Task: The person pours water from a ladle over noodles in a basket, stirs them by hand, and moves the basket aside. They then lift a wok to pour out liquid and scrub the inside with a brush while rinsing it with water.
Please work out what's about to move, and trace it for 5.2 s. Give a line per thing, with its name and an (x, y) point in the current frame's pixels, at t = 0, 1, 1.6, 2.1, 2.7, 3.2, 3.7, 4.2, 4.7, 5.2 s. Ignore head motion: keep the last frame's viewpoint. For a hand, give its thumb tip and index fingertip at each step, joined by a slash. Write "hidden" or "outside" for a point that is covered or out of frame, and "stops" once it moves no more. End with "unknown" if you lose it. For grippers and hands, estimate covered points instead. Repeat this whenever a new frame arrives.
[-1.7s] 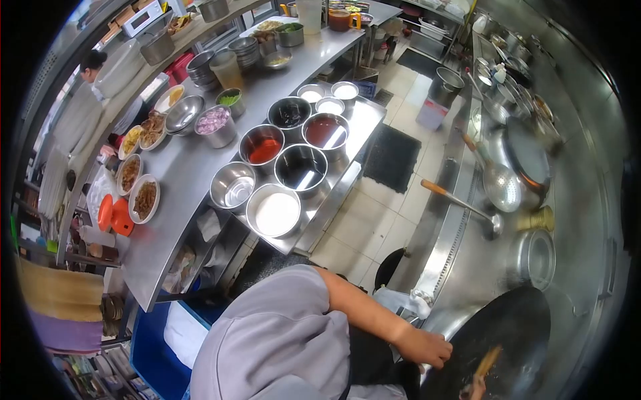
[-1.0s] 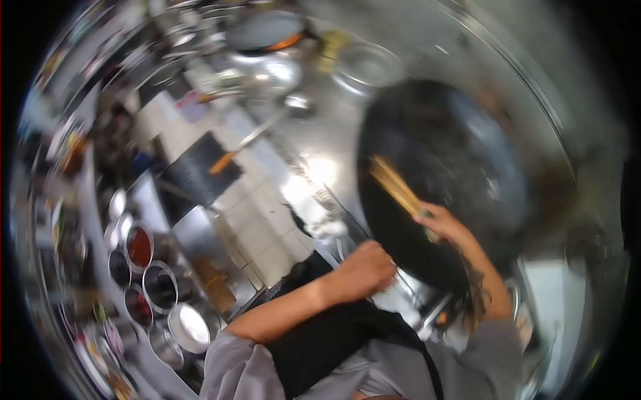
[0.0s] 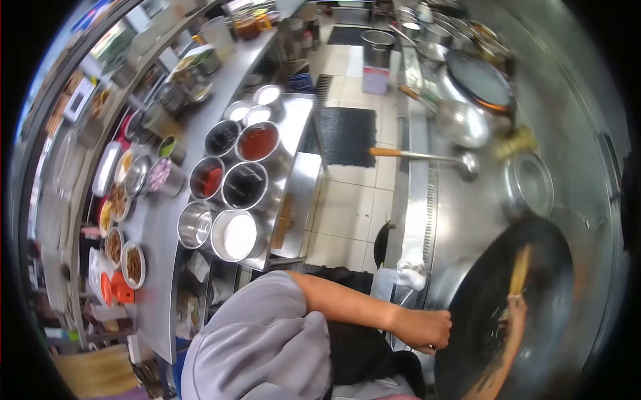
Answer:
bamboo wok brush: (519, 277) hidden (523, 354) (504, 334) (490, 328) (493, 306) (537, 350) outside (533, 273) (526, 399)
large black wok: (506, 315) (507, 304) (508, 301) (508, 301) (508, 301) (508, 301) (508, 325) (508, 329) (512, 323) (513, 323)
left hand: (430, 355)/(432, 347) (429, 352)/(430, 346) (332, 174)/(325, 150) (343, 235)/(350, 219) (333, 286)/(333, 279) (376, 290)/(387, 279) (428, 360)/(447, 355) (435, 352)/(440, 346) (443, 339)/(447, 334) (440, 341)/(443, 334)
right hand: (513, 301)/(513, 304) (491, 355)/(495, 351) (488, 343)/(492, 340) (488, 334)/(490, 332) (484, 340)/(486, 339) (483, 335)/(483, 336) (520, 351)/(517, 355) outside (519, 285)/(519, 286) outside

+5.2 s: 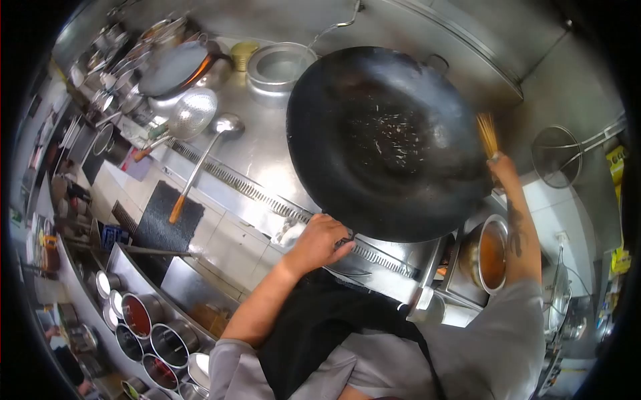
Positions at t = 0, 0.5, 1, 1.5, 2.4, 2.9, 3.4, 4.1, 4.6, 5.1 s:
bamboo wok brush: (490, 143) (346, 189) (355, 94) (473, 120) (526, 161) (426, 200) (405, 171) (460, 247) (402, 249) (406, 239)
large black wok: (389, 144) (384, 146) (386, 145) (380, 152) (392, 149) (391, 156) (390, 158) (393, 150) (393, 157) (392, 163)
left hand: (352, 245)/(345, 241) (338, 239)/(329, 234) (342, 242)/(332, 238) (357, 259)/(350, 253) (360, 250)/(352, 244) (356, 258)/(347, 254) (356, 257)/(348, 254) (350, 248)/(343, 242) (357, 258)/(355, 249) (284, 326)/(281, 317)
right hand: (486, 165)/(491, 160) (374, 210)/(363, 189) (349, 108)/(351, 109) (458, 130)/(461, 132) (521, 194)/(526, 187) (457, 215)/(461, 204) (425, 190)/(431, 188) (453, 269)/(449, 267) (394, 269)/(405, 257) (391, 264)/(399, 247)

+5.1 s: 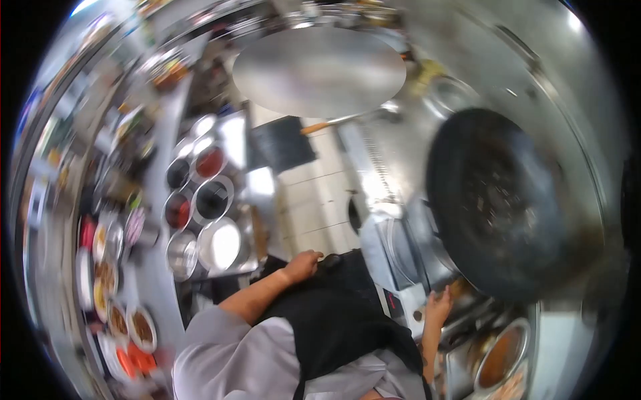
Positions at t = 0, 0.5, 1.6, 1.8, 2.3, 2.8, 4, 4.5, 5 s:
bamboo wok brush: (452, 292) (438, 300) stops
large black wok: (504, 205) (504, 205) (504, 205) (504, 205) (504, 205) (504, 205) (502, 208) (489, 185) (488, 183)
long steel ladle with dark wooden handle: (471, 320) hidden hidden hidden hidden hidden (506, 318) (545, 237) (520, 142)
left hand: (317, 266)/(321, 258) (274, 309)/(272, 310) (241, 312)/(242, 312) (241, 305)/(242, 306) (248, 315)/(249, 314) (257, 301)/(259, 301) (437, 241)/(439, 233) (425, 232)/(433, 222) (393, 205)/(404, 185)
right hand: (432, 294)/(448, 285) (368, 290)/(370, 276) (337, 320)/(344, 311) (325, 316)/(330, 305) (117, 330)/(109, 321) (251, 316)/(253, 289) (462, 331)/(463, 331) (495, 283)/(501, 281) (506, 185)/(508, 185)

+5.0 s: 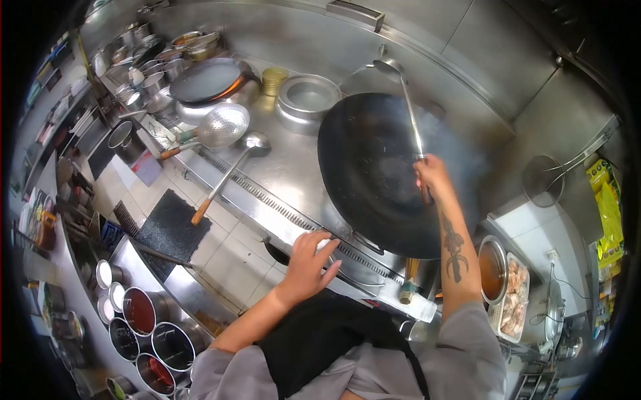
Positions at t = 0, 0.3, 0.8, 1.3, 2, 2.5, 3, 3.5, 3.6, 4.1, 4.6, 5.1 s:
long steel ladle with dark wooden handle: (414, 122) (425, 123) (496, 179) (436, 234) (304, 89) (288, 89) (298, 82) (361, 123) (378, 129) (372, 62) (293, 85) (295, 88)
left hand: (339, 263)/(338, 243) (344, 269)/(343, 247) (382, 256)/(376, 252) (368, 251)/(369, 242) (249, 203)/(245, 184) (206, 199)/(200, 182) (243, 206)/(240, 187) (271, 243)/(272, 232) (270, 244)/(272, 237) (261, 236)/(259, 238) (236, 239)/(236, 227) (233, 239)/(233, 226)
right hand: (415, 165)/(417, 163) (423, 168)/(424, 167) (467, 227)/(469, 224) (405, 287)/(407, 287) (314, 112)/(316, 115) (307, 94)/(305, 94) (330, 91)/(314, 93) (397, 148)/(382, 148) (399, 154)/(391, 155) (387, 109)/(398, 97) (301, 104)/(303, 108) (317, 86)/(308, 90)

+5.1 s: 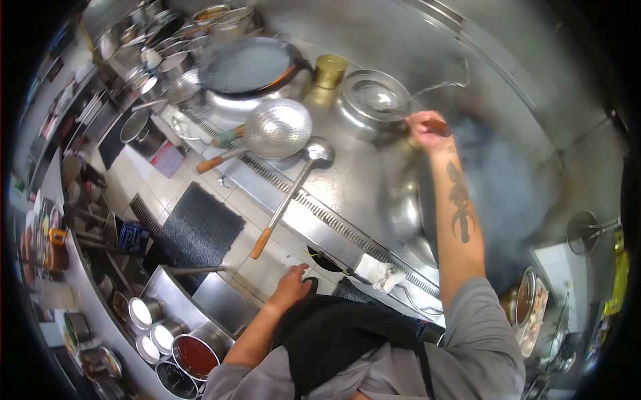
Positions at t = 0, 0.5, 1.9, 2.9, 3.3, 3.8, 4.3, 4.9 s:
bamboo wok brush: (462, 306) (462, 306) (462, 306) (470, 297) (517, 325) (502, 279) (474, 214) (479, 200)
large black wok: (486, 205) (486, 205) (486, 205) (486, 205) (474, 216) stops
long steel ladle with dark wooden handle: (403, 113) (495, 185) (514, 293) (480, 314) stops
left hand: (310, 281)/(307, 266) (363, 291)/(364, 276) (458, 344)/(467, 335) (471, 318)/(482, 308) (471, 303)/(475, 297) (467, 305)/(466, 302) stops
right hand: (423, 112)/(406, 111) (507, 194)/(491, 186) (497, 310)/(498, 303) (457, 305)/(458, 303) (510, 344)/(504, 335) (508, 296)/(511, 280) (479, 220)/(480, 213) (479, 220)/(478, 214)

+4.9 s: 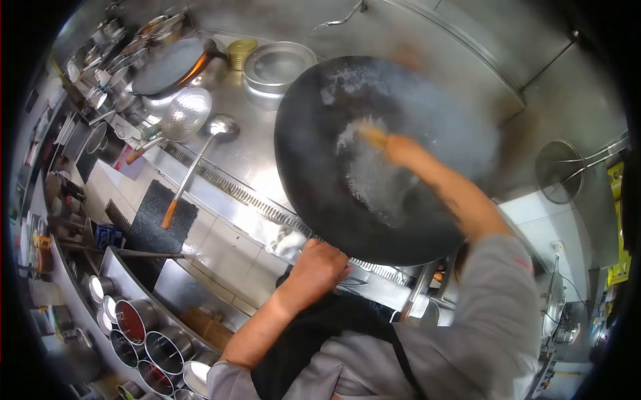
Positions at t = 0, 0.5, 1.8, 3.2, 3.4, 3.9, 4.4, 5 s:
bamboo wok brush: (377, 138) (357, 119) (359, 136) (372, 183) (386, 123) (402, 143) (416, 141) (373, 127)
right hand: (385, 164)/(387, 158) (366, 144)/(370, 139) (361, 159)/(364, 153) (391, 198)/(389, 186) (389, 148)/(392, 143) (410, 165)/(414, 156) (419, 150)/(421, 145) (386, 150)/(382, 140)

